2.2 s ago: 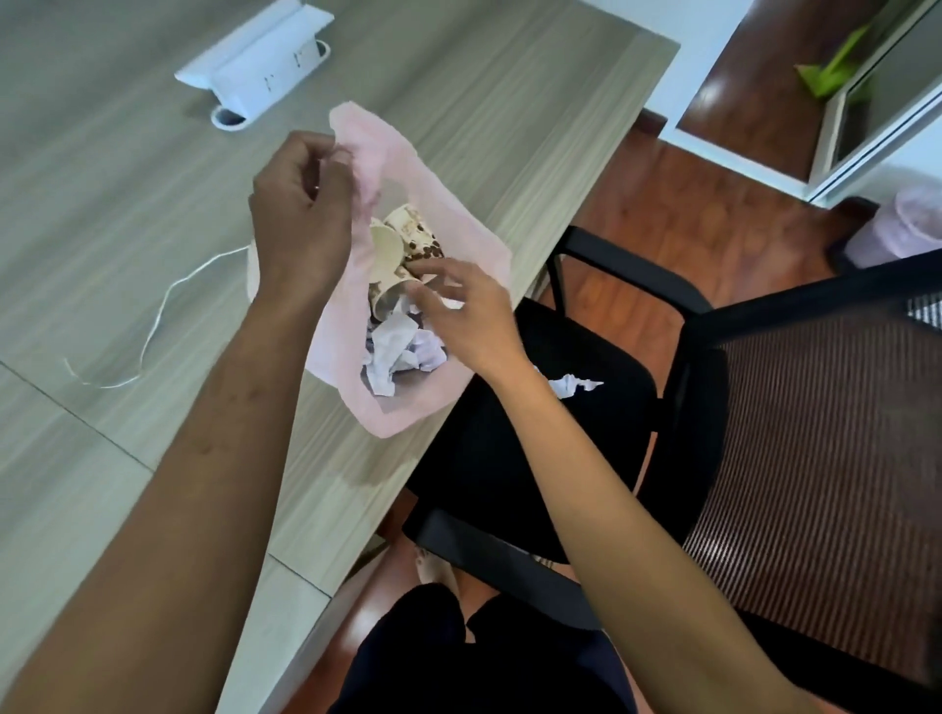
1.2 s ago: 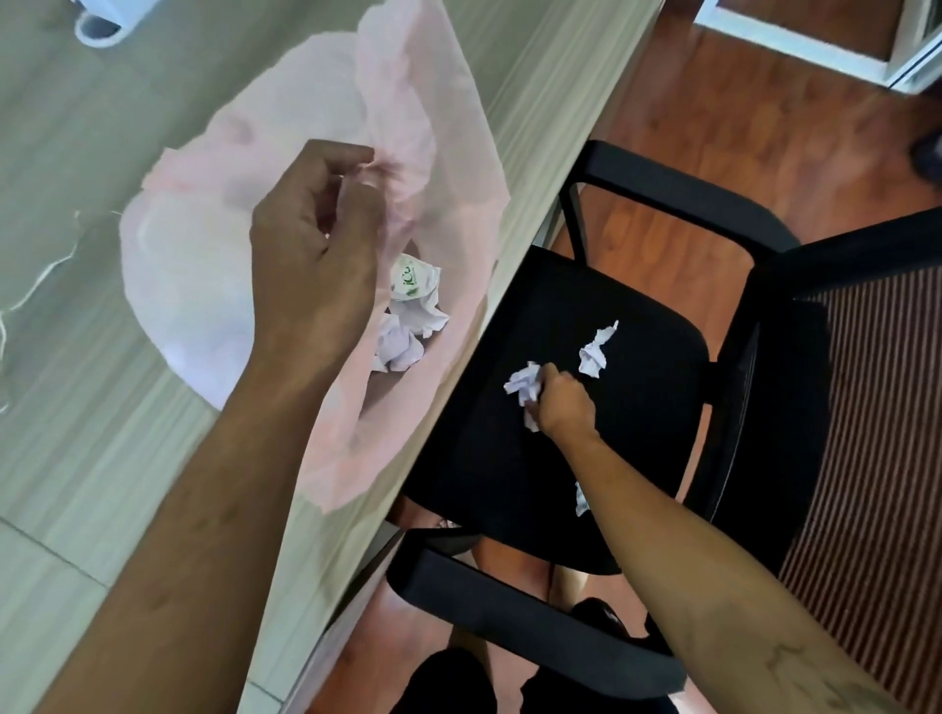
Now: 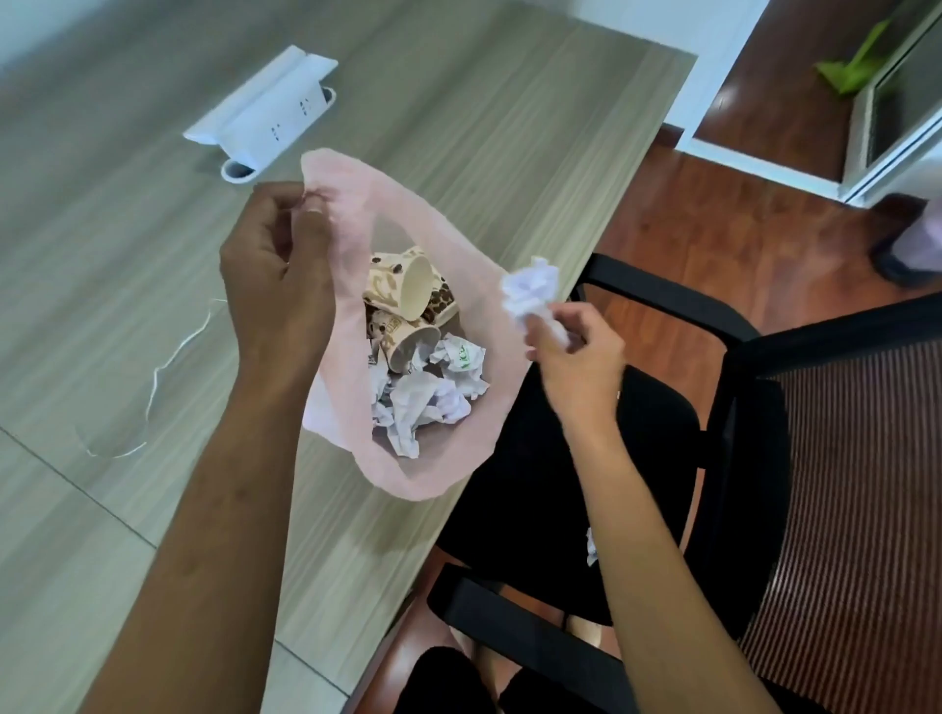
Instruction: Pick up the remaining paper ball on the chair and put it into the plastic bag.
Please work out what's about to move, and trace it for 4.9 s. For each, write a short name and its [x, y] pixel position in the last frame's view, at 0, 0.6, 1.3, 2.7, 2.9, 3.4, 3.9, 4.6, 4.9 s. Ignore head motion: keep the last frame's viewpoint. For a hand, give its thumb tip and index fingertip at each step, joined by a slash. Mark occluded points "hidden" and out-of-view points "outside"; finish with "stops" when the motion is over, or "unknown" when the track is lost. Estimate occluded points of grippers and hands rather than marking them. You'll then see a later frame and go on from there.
crumpled white paper ball: [592, 546] [592, 546] [592, 546] [592, 546] [592, 546] [601, 527] [566, 456] hidden hidden
left hand: [310, 205]/[332, 204] [452, 231]/[476, 229] [482, 264]/[495, 260] [418, 229]/[443, 224] [462, 276]/[484, 271] [485, 327]/[498, 324] [397, 286]/[412, 290] [273, 214]/[296, 208] [353, 216]/[295, 174]
right hand: [533, 317]/[538, 316] [582, 351]/[575, 356] [570, 435]/[582, 419] [537, 339]/[524, 348] [587, 386]/[580, 388] [580, 538]/[595, 514] [545, 455]/[561, 438] [458, 370]/[413, 329] [512, 335]/[483, 322]

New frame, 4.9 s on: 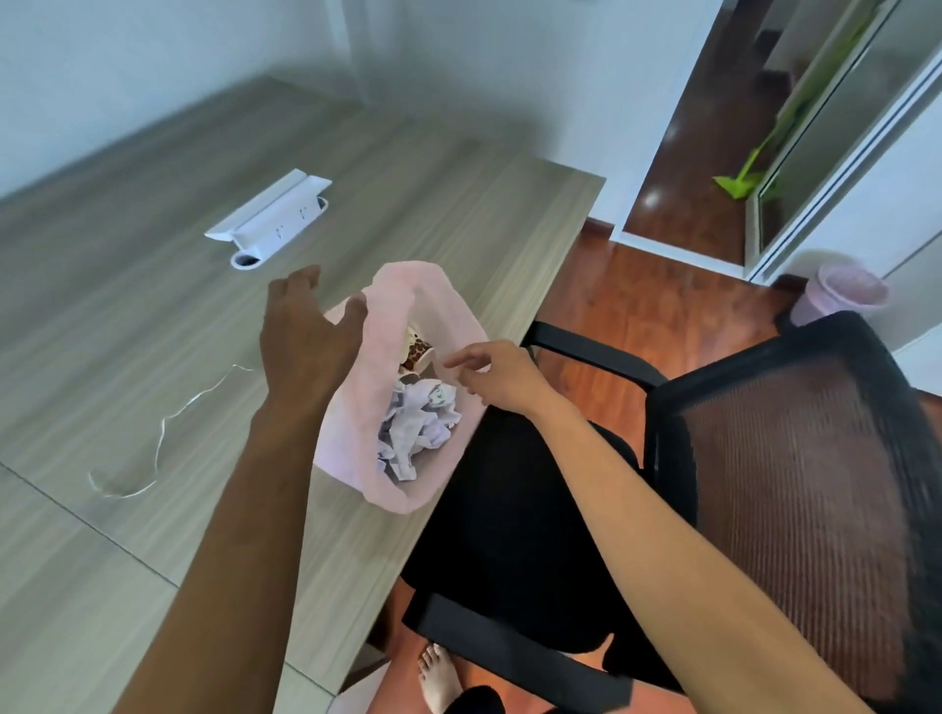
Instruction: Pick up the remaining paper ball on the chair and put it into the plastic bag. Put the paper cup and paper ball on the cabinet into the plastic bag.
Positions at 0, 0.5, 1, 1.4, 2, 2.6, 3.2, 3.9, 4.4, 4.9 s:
pink plastic bag: [400, 390] [400, 390] [400, 390] [400, 390] [400, 390] [400, 390] [400, 390] [389, 345] [571, 136] outside
black mesh office chair: [662, 508] [662, 508] [662, 508] [643, 504] [582, 474] [568, 454] stops
left hand: [358, 292]/[320, 268] [758, 359]/[692, 306] outside/[917, 472] outside/[940, 485] [797, 544]/[776, 438] [706, 497]/[704, 407] [474, 366]/[442, 335] [313, 263]/[324, 268] [463, 30]/[480, 31] outside
right hand: [465, 373]/[444, 365] [758, 360]/[741, 359] [941, 402]/[941, 374] [921, 391]/[881, 370] [787, 344]/[772, 331] [719, 319]/[718, 312] [514, 364]/[526, 357] [482, 331]/[475, 341] [684, 100]/[668, 121] outside

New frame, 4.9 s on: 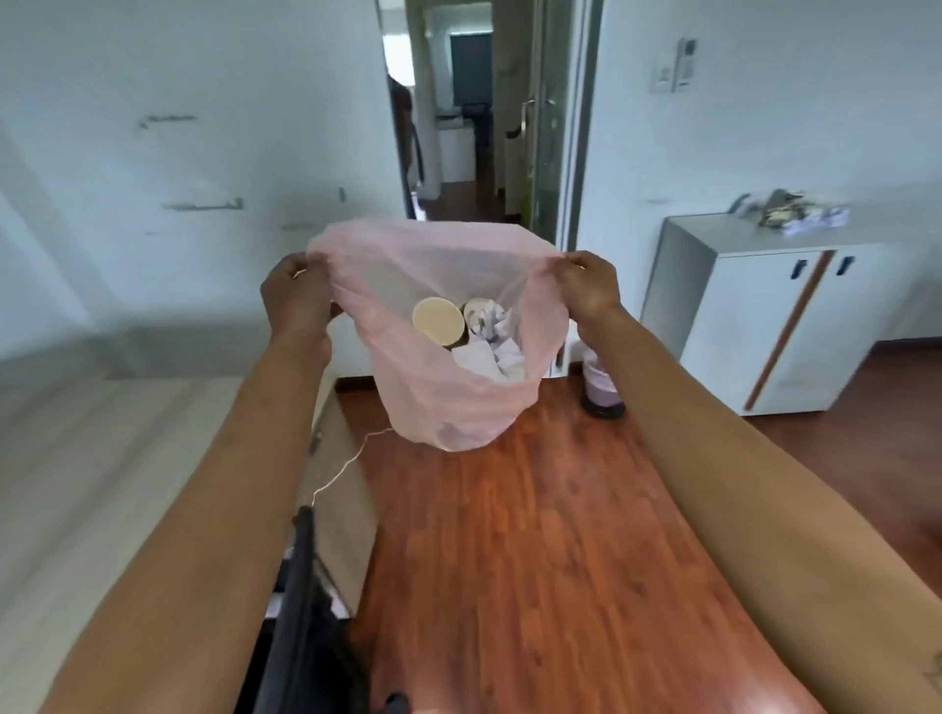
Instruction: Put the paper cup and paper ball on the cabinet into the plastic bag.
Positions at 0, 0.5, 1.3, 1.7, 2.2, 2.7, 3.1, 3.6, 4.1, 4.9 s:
pink plastic bag: [446, 331] [633, 322] [695, 241] [732, 176] [735, 196] [753, 181] [756, 186] [765, 182] stops
patterned paper cup: hidden hidden [780, 216] [780, 216] [780, 216] [780, 216] [766, 220] [748, 184] [762, 210] [762, 210]
patterned paper cup: hidden hidden [807, 213] [807, 213] [807, 213] [807, 213] [807, 213] [807, 213] [807, 213] [795, 188]
left hand: [327, 265]/[334, 259] [560, 266]/[572, 262] [651, 199]/[658, 197] [693, 146]/[698, 142] [704, 165]/[705, 165] [727, 145]/[736, 142] [741, 163]/[734, 158] [746, 149]/[742, 151] stops
right hand: [553, 261]/[548, 265] [723, 277]/[718, 278] [760, 217]/[757, 218] [787, 150]/[785, 153] [781, 189]/[780, 190] [793, 191]/[793, 191] [780, 217]/[774, 208] [774, 171]/[768, 166] [791, 160]/[789, 164] [796, 191]/[800, 185]

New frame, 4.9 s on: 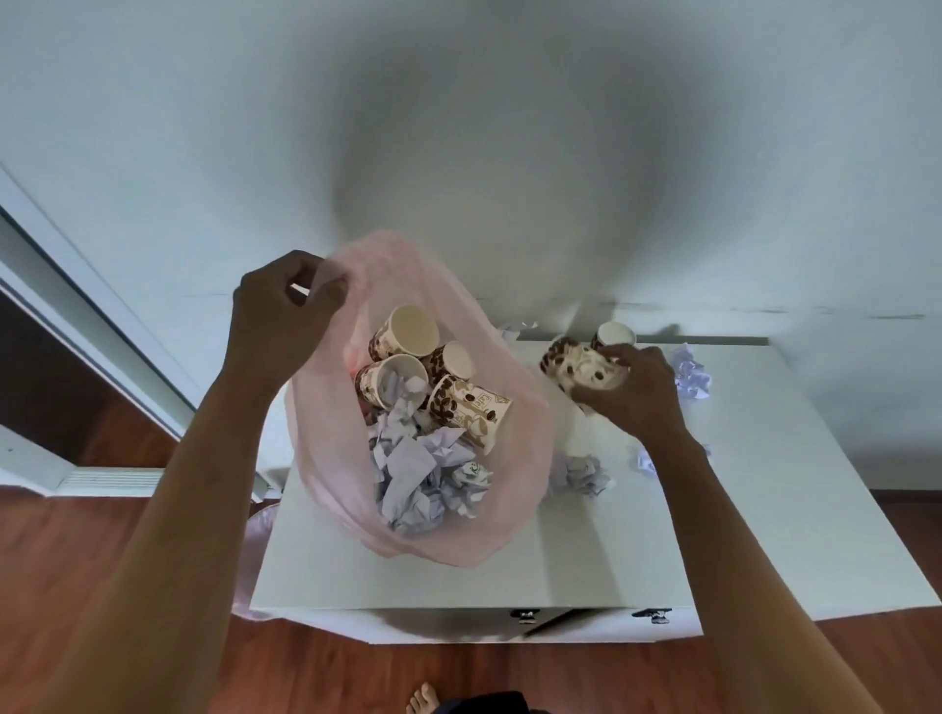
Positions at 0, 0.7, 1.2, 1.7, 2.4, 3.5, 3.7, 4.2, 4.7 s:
pink plastic bag: [419, 405] [401, 417] [439, 406] [452, 402] [434, 416] [442, 402] [441, 398] [445, 397] [451, 397]
patterned paper cup: [614, 339] [614, 339] [614, 339] [597, 360] [423, 326] [431, 366] stops
small crumpled white paper ball: [511, 334] [511, 334] [511, 334] [511, 334] [511, 334] [522, 334] [525, 334] [458, 396] [493, 467]
left hand: [337, 275]/[336, 280] [329, 285]/[331, 279] [387, 271]/[385, 271] [396, 267]/[396, 265] [362, 291]/[368, 285] [372, 270]/[377, 271] [374, 264]/[380, 262] [395, 256]/[398, 251] [380, 262]/[388, 255]
right hand: [571, 393]/[601, 357] [388, 361]/[407, 328] [576, 346]/[598, 317] [591, 352]/[606, 336] [419, 361]/[448, 307] [507, 370]/[511, 356] [513, 325]/[516, 317] [432, 420]/[440, 364] [526, 412]/[563, 375]

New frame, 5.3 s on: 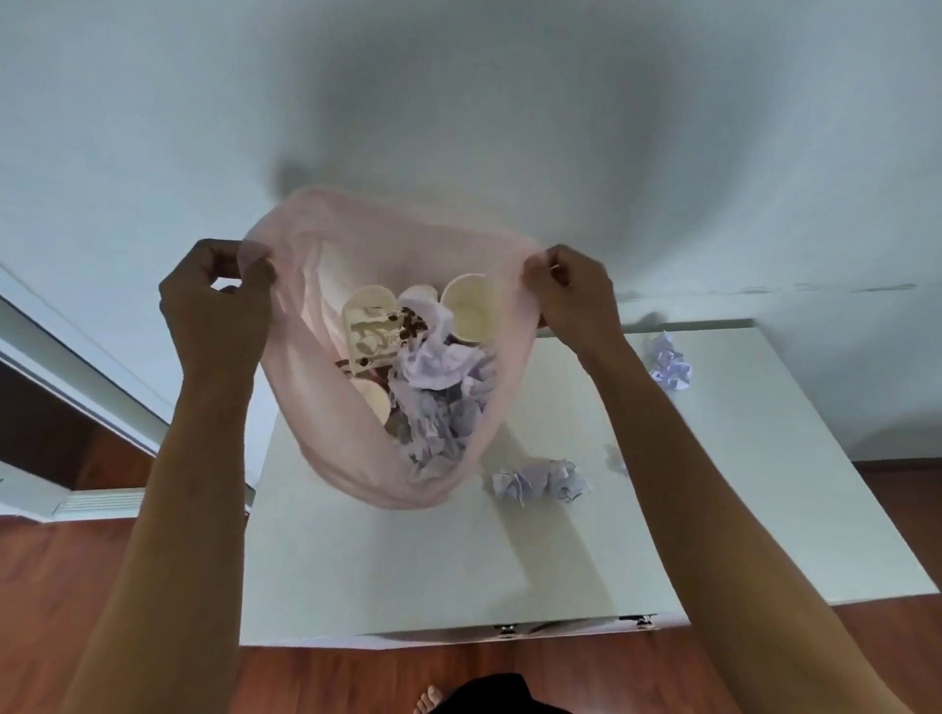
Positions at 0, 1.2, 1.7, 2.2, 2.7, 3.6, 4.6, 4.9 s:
pink plastic bag: [390, 350] [439, 366] [444, 377] [415, 371] [428, 388] [450, 411] [549, 411] [546, 416]
crumpled grayish paper ball: [561, 480] [626, 345] hidden hidden hidden hidden hidden hidden
crumpled white paper ball: [518, 483] [518, 483] [518, 483] [527, 486] [634, 408] [450, 414] hidden hidden
crumpled lavender-white paper ball: [621, 461] [621, 461] [621, 461] [621, 461] [621, 461] [621, 461] [683, 386] [505, 378]
left hand: [262, 261]/[261, 253] [314, 274]/[314, 268] [320, 284]/[319, 277] [268, 267]/[272, 259] [309, 286]/[314, 282] [405, 299]/[400, 300] [455, 324]/[461, 322] [452, 329]/[449, 330]
right hand: [535, 261]/[533, 285] [600, 375]/[633, 346] [521, 377]/[527, 382] [493, 507]/[530, 469] [609, 421]/[647, 410] [472, 390]/[461, 361] [637, 401]/[653, 365] [483, 391]/[467, 353]

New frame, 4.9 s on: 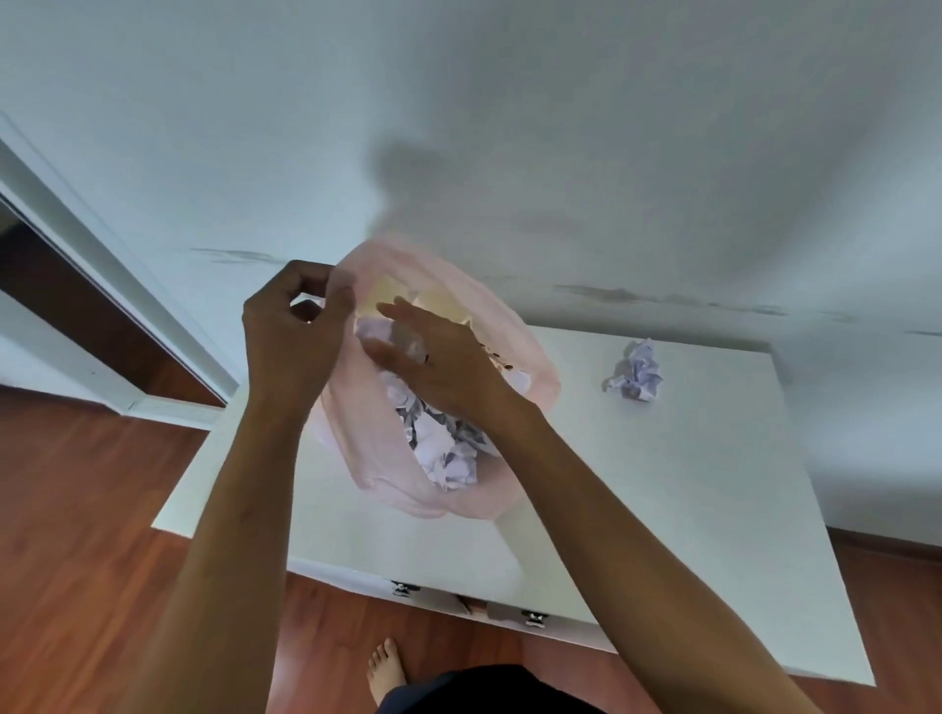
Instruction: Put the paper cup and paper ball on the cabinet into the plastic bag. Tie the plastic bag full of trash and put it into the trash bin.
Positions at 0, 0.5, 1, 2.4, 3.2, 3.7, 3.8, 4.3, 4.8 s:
pink plastic bag: [434, 383] [444, 378] [431, 365] [389, 369] [335, 239] [357, 224] [354, 221] [401, 172] [394, 205]
crumpled lavender-white paper ball: [386, 336] [413, 345] [413, 345] hidden hidden hidden hidden hidden hidden
crumpled lavender-white paper ball: [636, 372] [613, 356] [584, 335] [325, 316] hidden hidden hidden hidden hidden
left hand: [344, 281]/[347, 282] [385, 271]/[385, 277] [342, 254]/[346, 260] [253, 256]/[245, 271] [87, 112]/[105, 71] [104, 83]/[114, 67] [103, 76]/[113, 51] [148, 110]/[151, 86] [147, 85]/[146, 58]
right hand: [369, 346]/[377, 310] [601, 352]/[620, 323] [562, 344]/[584, 330] [532, 376]/[515, 385] [564, 96]/[571, 81] [616, 107]/[640, 123] [630, 84]/[647, 87] outside [675, 10]/[692, 30]

